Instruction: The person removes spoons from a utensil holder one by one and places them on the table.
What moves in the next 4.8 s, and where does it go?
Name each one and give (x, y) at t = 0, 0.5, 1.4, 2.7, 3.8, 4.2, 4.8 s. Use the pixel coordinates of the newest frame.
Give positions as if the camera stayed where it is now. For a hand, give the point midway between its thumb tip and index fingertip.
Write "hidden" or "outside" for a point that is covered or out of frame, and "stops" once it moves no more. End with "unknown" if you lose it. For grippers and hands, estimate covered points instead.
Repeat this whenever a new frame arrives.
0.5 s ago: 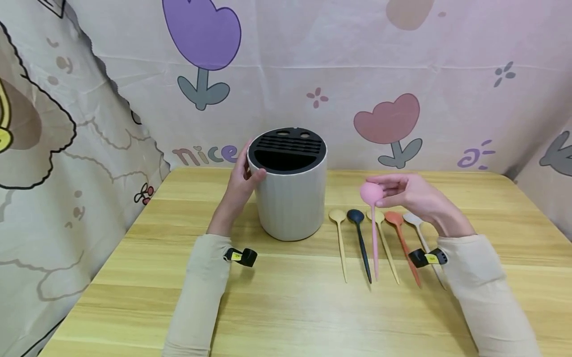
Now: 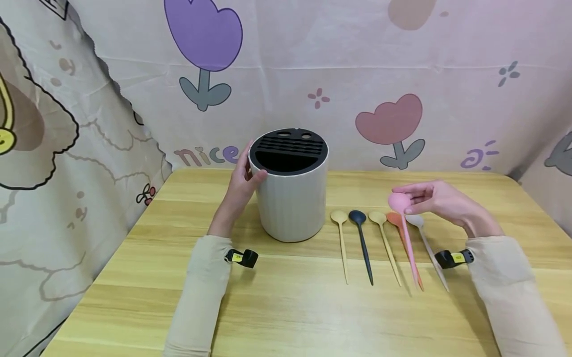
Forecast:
pink plastic spoon: (406, 231) (430, 226) (448, 236) (447, 243) stops
right hand: (397, 201) (423, 199) (440, 214) (434, 219) (440, 213) (431, 209) (427, 208)

